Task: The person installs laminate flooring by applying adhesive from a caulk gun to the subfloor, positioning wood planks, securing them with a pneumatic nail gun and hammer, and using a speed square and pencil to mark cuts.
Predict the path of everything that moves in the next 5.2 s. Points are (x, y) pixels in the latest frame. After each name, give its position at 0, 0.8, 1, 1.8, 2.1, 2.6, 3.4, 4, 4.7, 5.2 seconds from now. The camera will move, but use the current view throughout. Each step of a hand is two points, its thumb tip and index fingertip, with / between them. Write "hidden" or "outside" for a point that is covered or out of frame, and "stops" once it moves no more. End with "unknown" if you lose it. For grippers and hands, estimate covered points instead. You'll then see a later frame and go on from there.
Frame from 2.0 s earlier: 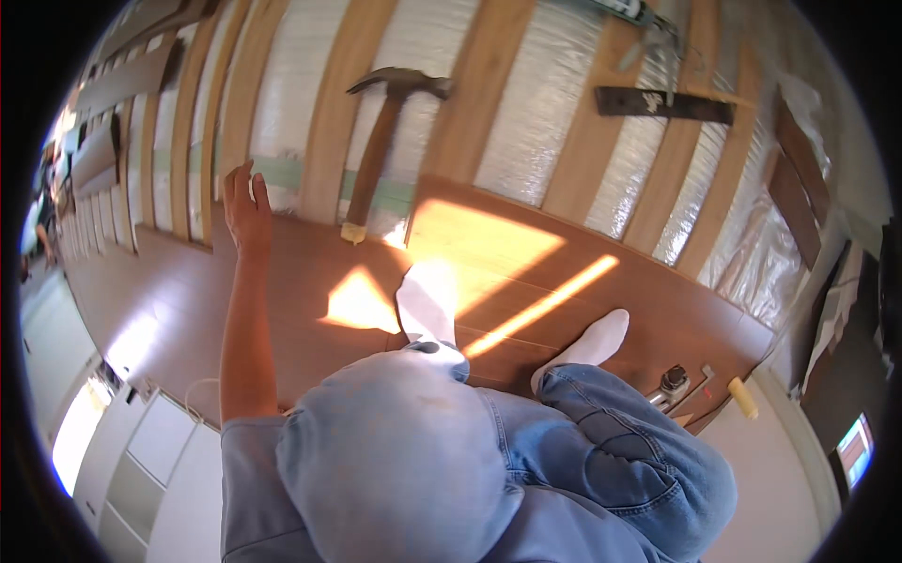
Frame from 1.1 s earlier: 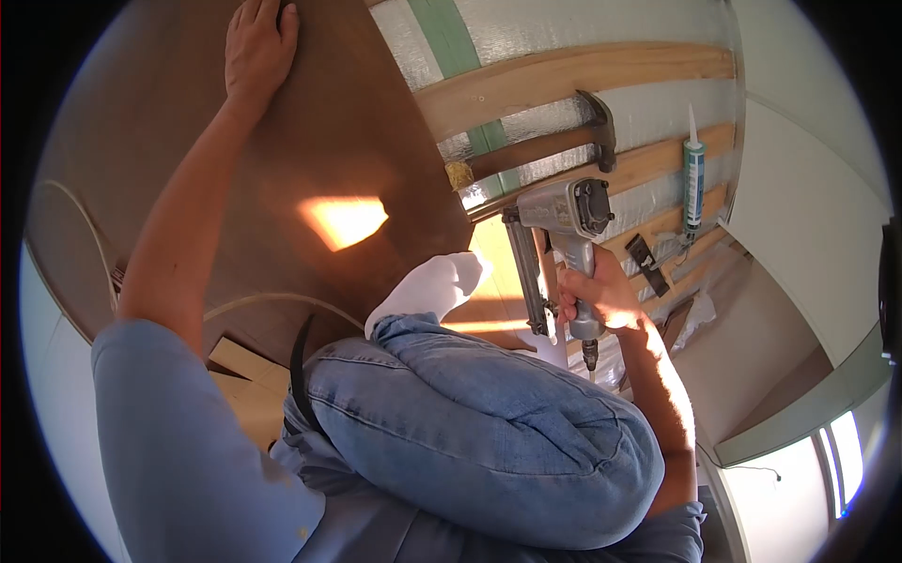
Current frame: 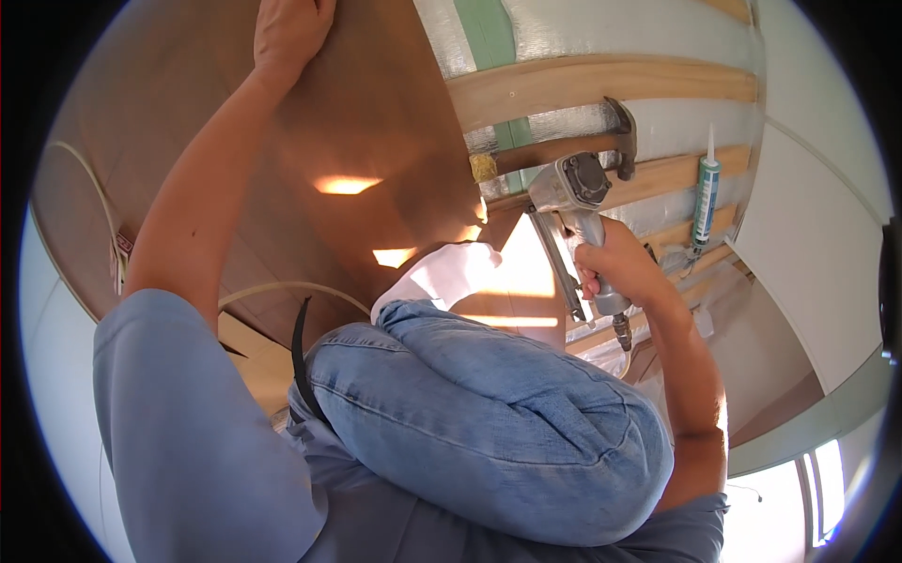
silver pneumatic nail gun: (575, 214) (613, 254) (601, 254) (603, 263) (599, 296) (598, 323) (594, 345) (593, 358) (593, 371) (589, 384)
left hand: outside outside outside outside outside outside (579, 210)/(598, 214) (567, 204)/(582, 207) (565, 191)/(585, 197) (568, 184)/(585, 190)
right hand: (582, 252)/(577, 250) (627, 262)/(605, 245) (613, 263)/(594, 246) (603, 276)/(591, 271) (601, 305)/(590, 296) (595, 332)/(588, 328) (589, 355)/(588, 364) (589, 368)/(584, 371) (585, 382)/(583, 390) (582, 390)/(579, 401)

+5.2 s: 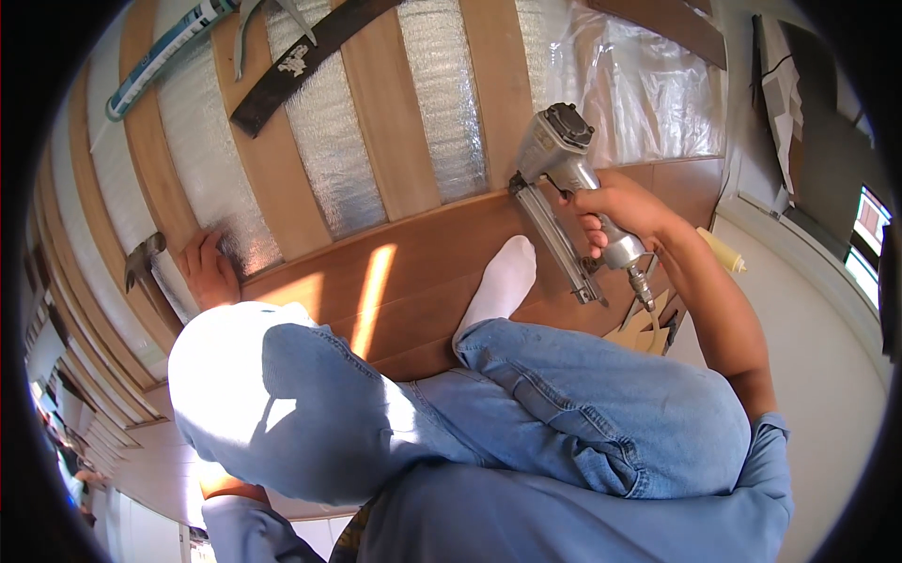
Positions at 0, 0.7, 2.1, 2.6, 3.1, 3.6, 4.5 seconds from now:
silver pneumatic nail gun: (567, 180) (593, 173) (657, 166) (665, 170) (690, 193) (709, 202) (666, 154)
left hand: (214, 256)/(216, 230) (232, 252)/(218, 232) (201, 258)/(198, 240) (203, 258)/(198, 239) (206, 256)/(200, 241) (209, 252)/(200, 240) (541, 282)/(556, 249)
right hand: (571, 203)/(595, 220) (600, 198)/(616, 211) (672, 187)/(656, 183) (672, 195)/(673, 199) (713, 223)/(672, 184) (690, 208)/(713, 202) (654, 183)/(641, 175)

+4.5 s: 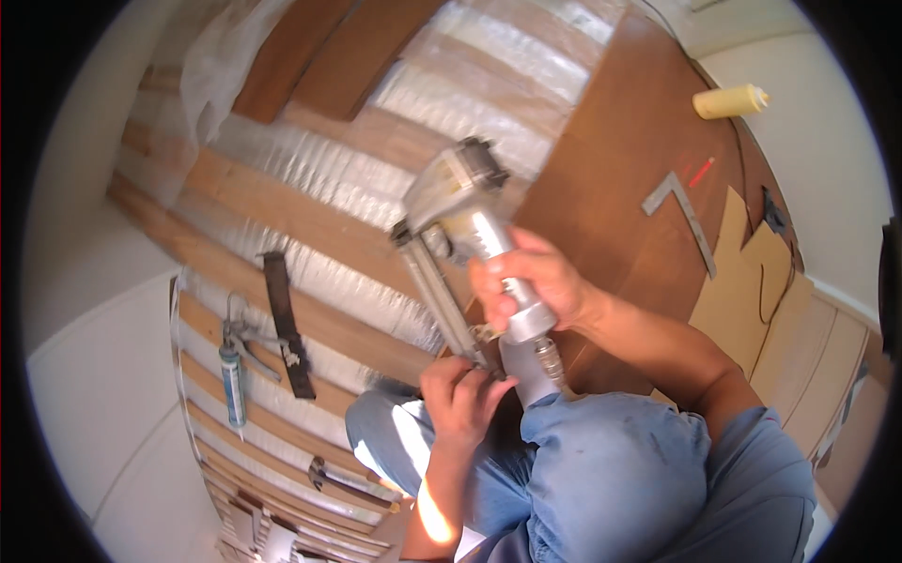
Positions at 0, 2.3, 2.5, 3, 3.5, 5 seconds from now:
silver pneumatic nail gun: (462, 232) (343, 237) stops
small cardboard box of nails: (537, 548) (537, 548) (537, 548) (537, 548) (537, 548) (436, 546)
left hand: (514, 381)/(484, 369) (384, 291)/(370, 286) (308, 337)/(297, 331) (360, 552)/(362, 553) (551, 525)/(553, 513) (436, 543)/(432, 546)
right hand: (490, 260)/(480, 262) (378, 294)/(324, 306) (372, 318)/(323, 330) (317, 324)/(288, 321) (230, 365)/(221, 350) (339, 461)/(326, 447)

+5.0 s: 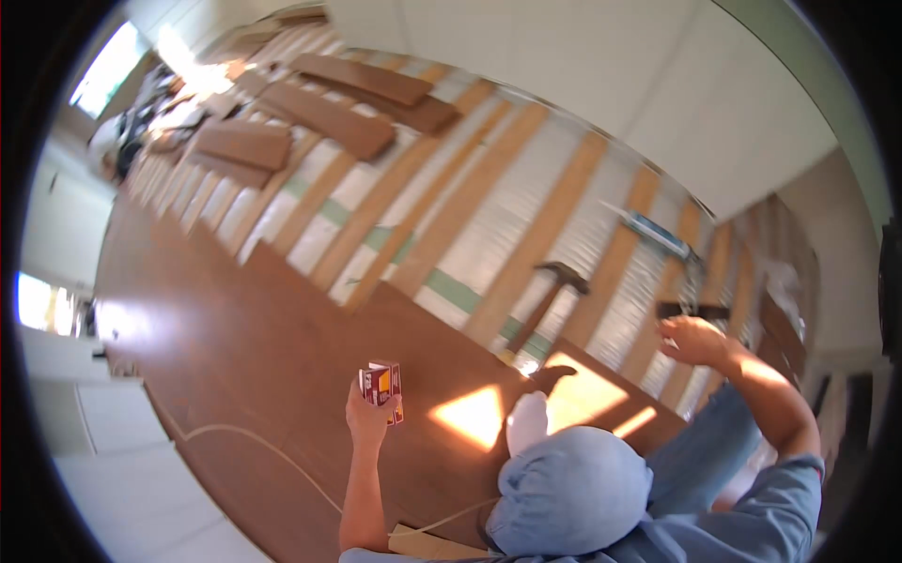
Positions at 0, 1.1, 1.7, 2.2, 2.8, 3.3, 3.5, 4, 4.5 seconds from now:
silver pneumatic nail gun: (737, 375) (737, 375) (737, 375) (737, 375) (737, 376) (800, 391) (788, 401) (789, 407) (777, 419)
small cardboard box of nails: (381, 390) (604, 253) (622, 247) (611, 251) (624, 256) (636, 260) stops
strip of nails: hidden hidden hidden hidden (707, 312) (752, 371) (753, 386) hidden hidden
left hand: (399, 396)/(375, 381) (605, 263)/(606, 257) (622, 259)/(621, 256) (614, 254)/(609, 252) (707, 310)/(709, 304) (753, 372)/(751, 366) (755, 384)/(751, 380) (753, 390)/(750, 383) (734, 395)/(724, 399)
right hand: (662, 350)/(664, 339) (696, 428)/(693, 421) (700, 435)/(695, 427) (711, 432)/(710, 425) (709, 387)/(731, 364) (782, 398)/(778, 403) (768, 410)/(763, 401) (764, 417)/(761, 420) (759, 425)/(757, 415)

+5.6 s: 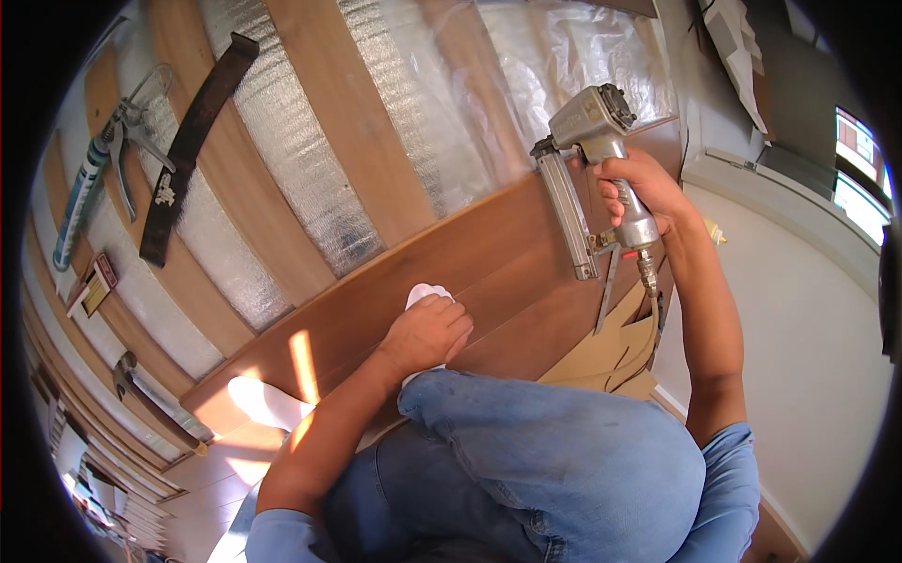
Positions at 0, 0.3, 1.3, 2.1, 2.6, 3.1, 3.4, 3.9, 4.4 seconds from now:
silver pneumatic nail gun: (595, 158) (571, 159) (529, 169) (592, 179) (658, 298) (637, 331) (638, 327) (611, 342) (611, 342)
left hand: (464, 335)/(462, 329) (462, 337)/(463, 330) (462, 336)/(460, 331) (453, 313)/(465, 298) (399, 254)/(375, 248) (380, 260)/(364, 259) (374, 260)/(357, 256) (299, 265)/(294, 242) (204, 375)/(196, 359)
right hand: (601, 167)/(582, 166) (591, 181)/(574, 180) (580, 177)/(595, 185) (593, 212)/(613, 167) (615, 307)/(647, 305) (600, 333)/(625, 343) (596, 327)/(618, 336) (634, 227)/(629, 249) (615, 256)/(622, 254)

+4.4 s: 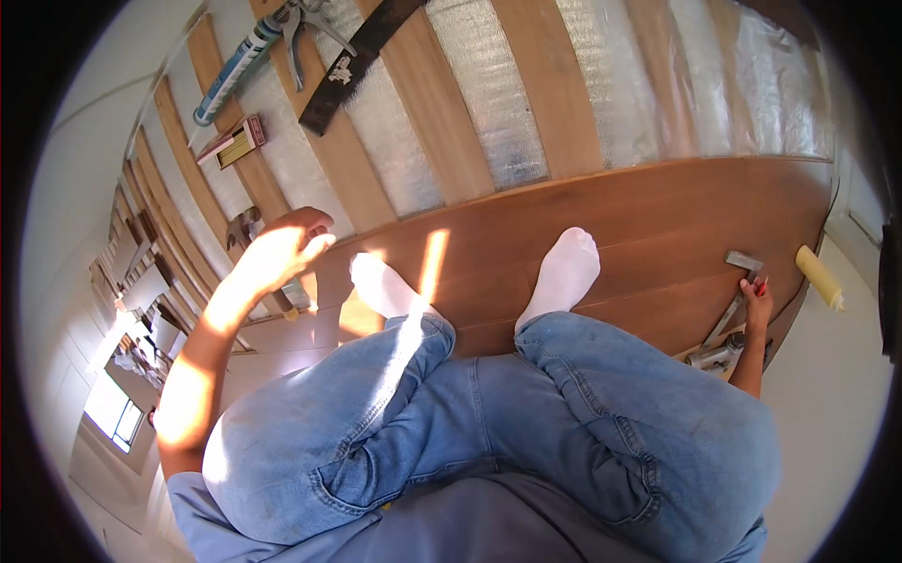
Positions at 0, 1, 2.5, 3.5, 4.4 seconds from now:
metal carpenter's square: (744, 277) (468, 212) (498, 226) (498, 224) (504, 159)
red pencil: (758, 284) (505, 184) (559, 272) (525, 257) (572, 212)
left hand: (328, 240)/(325, 225) (443, 195)/(439, 164) (458, 209)/(468, 176) (491, 227)/(467, 179) (479, 167)/(467, 139)
right hand: (746, 279)/(752, 280) (484, 195)/(491, 201) (553, 261)/(550, 245) (518, 243)/(518, 221) (545, 208)/(568, 168)

